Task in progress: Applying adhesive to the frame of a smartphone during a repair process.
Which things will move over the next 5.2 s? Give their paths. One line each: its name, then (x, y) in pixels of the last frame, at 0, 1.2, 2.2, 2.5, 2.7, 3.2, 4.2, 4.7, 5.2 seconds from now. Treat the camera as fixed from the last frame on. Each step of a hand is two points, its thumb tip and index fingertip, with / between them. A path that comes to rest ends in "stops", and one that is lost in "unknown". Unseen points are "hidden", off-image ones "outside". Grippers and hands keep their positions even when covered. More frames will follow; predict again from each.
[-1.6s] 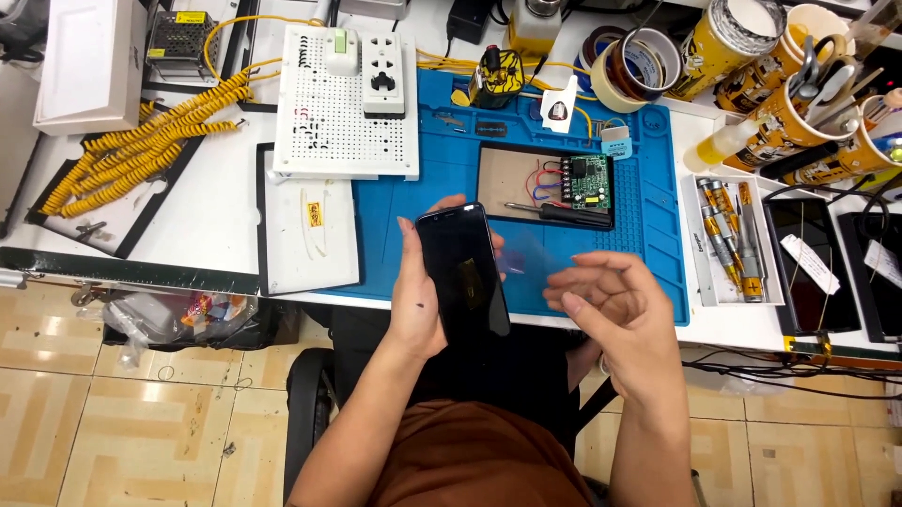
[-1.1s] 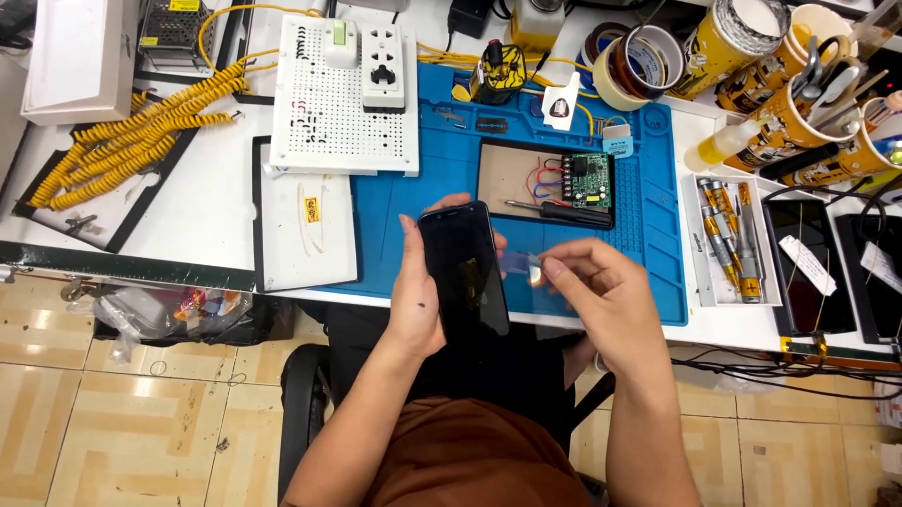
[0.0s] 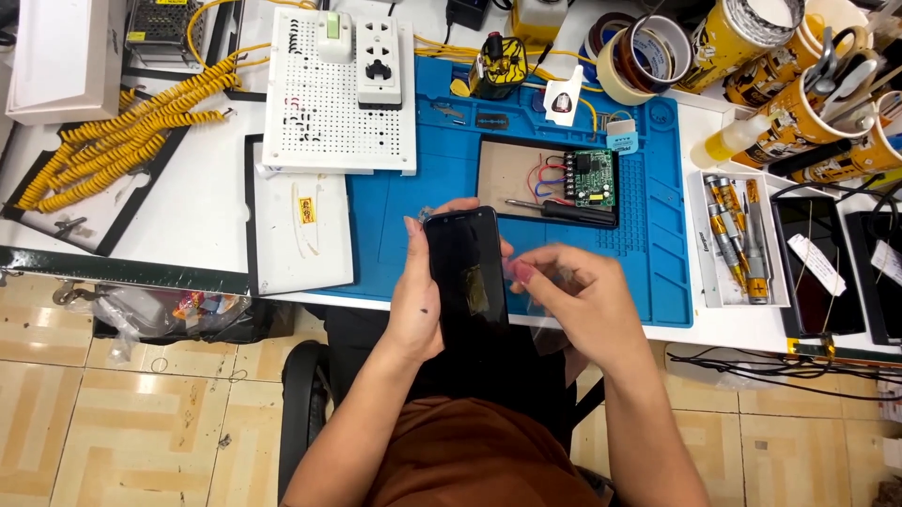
black smartphone: (467, 276) (488, 264) (486, 269) (490, 273) (489, 274) (489, 274) (489, 277) (481, 273) (472, 251)
thin clear plastic sheet: (537, 287) (543, 286) (540, 281) (540, 287) (540, 287) (533, 268) (534, 276) (541, 275) (540, 227)
left hand: (404, 217)/(478, 200) (409, 218)/(480, 200) (413, 220)/(483, 203) (418, 220)/(487, 205) (413, 221)/(483, 204) (416, 218)/(485, 202) (417, 218)/(484, 202) (411, 221)/(472, 197) (424, 156)/(435, 161)
right hand: (519, 270)/(509, 264) (518, 270)/(511, 264) (524, 266)/(514, 270) (525, 268)/(516, 269) (522, 270)/(515, 269) (516, 268)/(511, 264) (516, 264)/(508, 267) (564, 245)/(561, 216) (640, 241)/(616, 245)

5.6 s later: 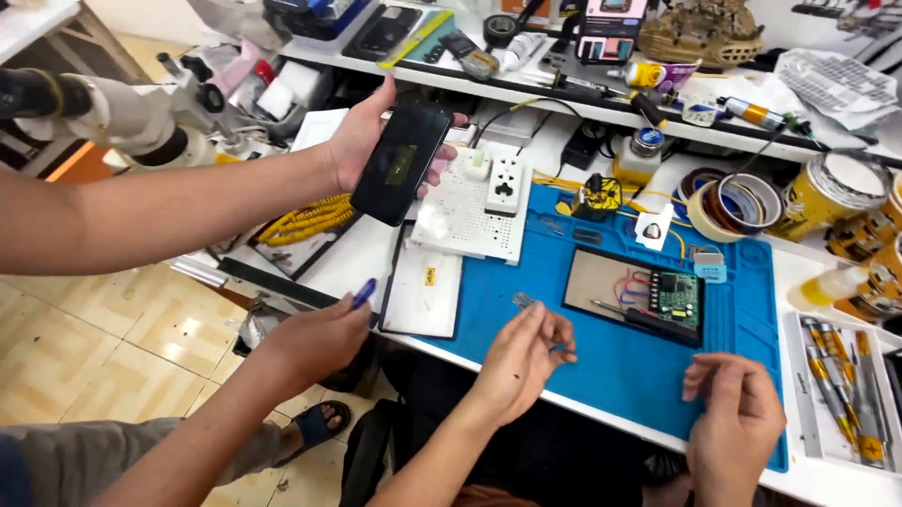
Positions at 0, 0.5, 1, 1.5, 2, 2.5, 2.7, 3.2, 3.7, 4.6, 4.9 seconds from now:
left hand: (539, 307)/(547, 335) (569, 318)/(564, 357) (584, 331)/(586, 361) (587, 334)/(590, 365) stops
right hand: (737, 356)/(702, 361) (726, 354)/(692, 360) (713, 353)/(683, 362) (700, 355)/(675, 365) (692, 354)/(671, 365) (686, 357)/(670, 368) (681, 358)/(665, 367) (674, 357)/(660, 367) (670, 356)/(657, 367) stops

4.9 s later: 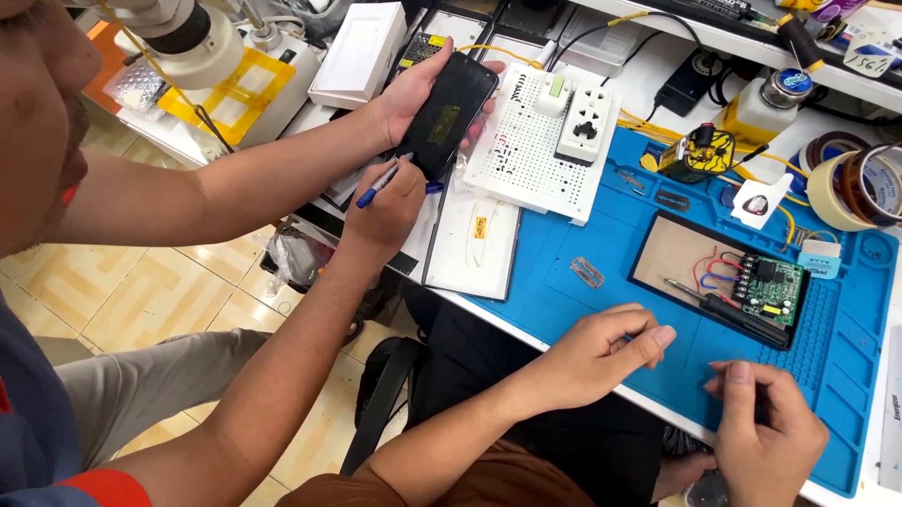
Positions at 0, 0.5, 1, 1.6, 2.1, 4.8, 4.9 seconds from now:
left hand: (668, 333)/(656, 370) (666, 332)/(657, 369) (667, 332)/(655, 368) (669, 332)/(656, 369) (668, 332)/(656, 369) (401, 150)/(400, 154) (395, 146)/(393, 146)

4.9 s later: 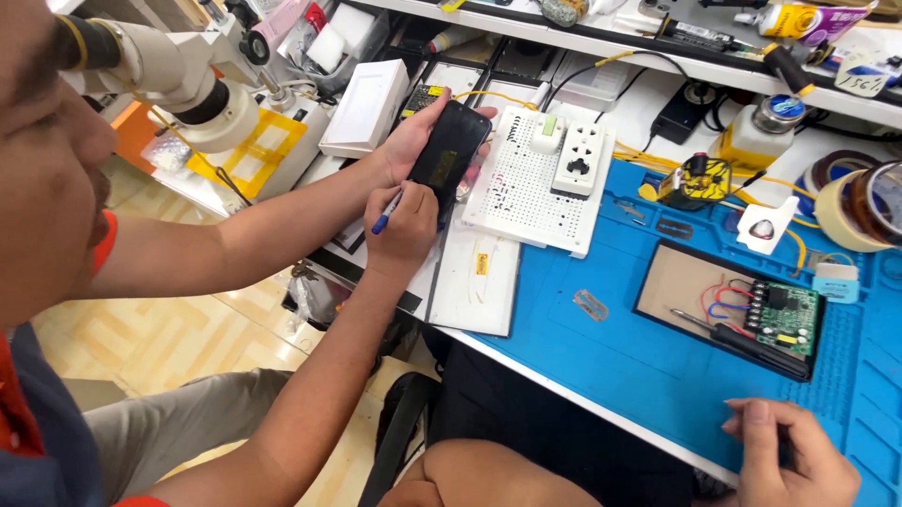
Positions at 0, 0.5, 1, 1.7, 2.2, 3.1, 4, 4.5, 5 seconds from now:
left hand: (395, 188)/(394, 188) (424, 180)/(426, 177) (470, 120)/(516, 147) (706, 410)/(675, 431) (708, 413)/(668, 432) (705, 417)/(657, 430) stops
right hand: (762, 389)/(739, 398) (753, 396)/(732, 401) (746, 440)/(708, 459) (752, 395)/(735, 402) stops

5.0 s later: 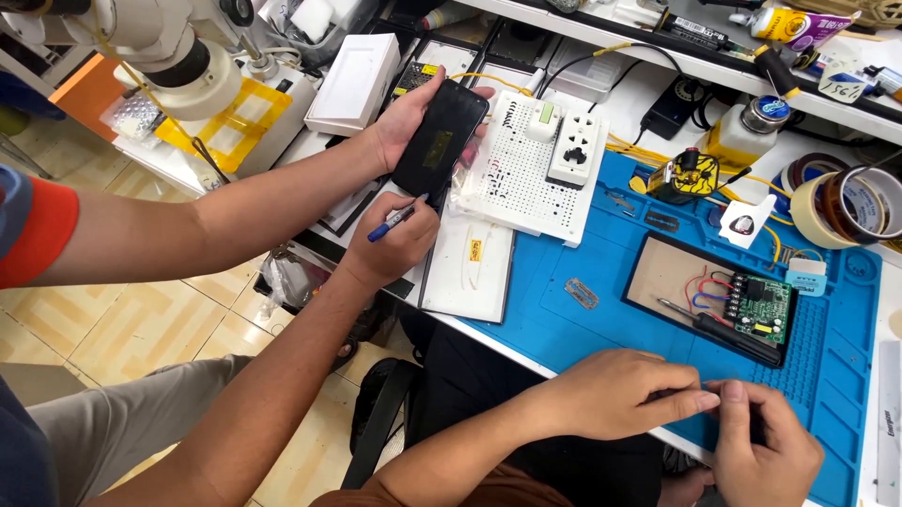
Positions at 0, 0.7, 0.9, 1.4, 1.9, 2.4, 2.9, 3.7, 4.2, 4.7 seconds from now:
black smartphone: (441, 141) (441, 141) (441, 141) (441, 141) (441, 141) (441, 141) (441, 141) (502, 241) (601, 293) (633, 314)
thin clear plastic sheet: (474, 183) (474, 183) (474, 183) (474, 183) (474, 183) (474, 183) (474, 183) (581, 247) (709, 321) (751, 342)
left hand: (709, 403)/(659, 413) (707, 404)/(663, 416) (706, 405)/(660, 414) (707, 404)/(669, 416) (703, 405)/(667, 416) (703, 411)/(685, 426) (636, 475)/(623, 476) (520, 319)/(476, 259) (610, 380)/(575, 302) (655, 402)/(629, 314)
right hand: (734, 380)/(717, 385) (732, 381)/(717, 387) (732, 381)/(716, 386) (733, 381)/(715, 386) (729, 382)/(715, 389) (753, 396)/(733, 401) (707, 300)/(692, 280) (598, 251)/(600, 217) (668, 349)/(665, 308) (691, 376)/(699, 331)

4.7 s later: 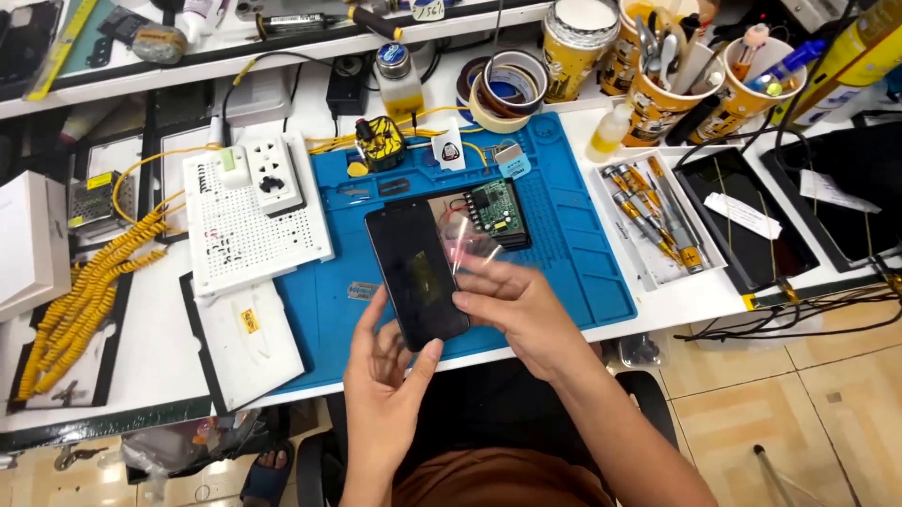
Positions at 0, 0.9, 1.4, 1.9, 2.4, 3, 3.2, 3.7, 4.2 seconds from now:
black smartphone: (417, 273) (389, 302) (390, 304) (390, 306) (390, 306) (389, 313) stops
thin clear plastic sheet: (474, 248) (469, 290) (463, 293) (452, 279) (448, 281) (469, 299) (465, 294) (467, 301) (431, 298)
small squeeze bottle of yellow liquid: (610, 131) (609, 133) (622, 191) (467, 333) (461, 328) (623, 161) (604, 127) (553, 139) (553, 139)
left hand: (435, 347)/(385, 288) (337, 285)/(378, 252) (328, 291)/(380, 248) (328, 295)/(393, 260) (327, 295)/(392, 258) (332, 297)/(376, 258) (334, 296)/(364, 255) (320, 296)/(346, 249) (312, 278)/(380, 252)
right hand: (457, 303)/(454, 258) (598, 129)/(634, 136) (568, 196)/(605, 181) (432, 346)/(449, 307) (428, 340)/(448, 306) (593, 174)/(624, 139) (589, 140)/(613, 118) (539, 209)/(533, 210) (421, 280)/(418, 269)

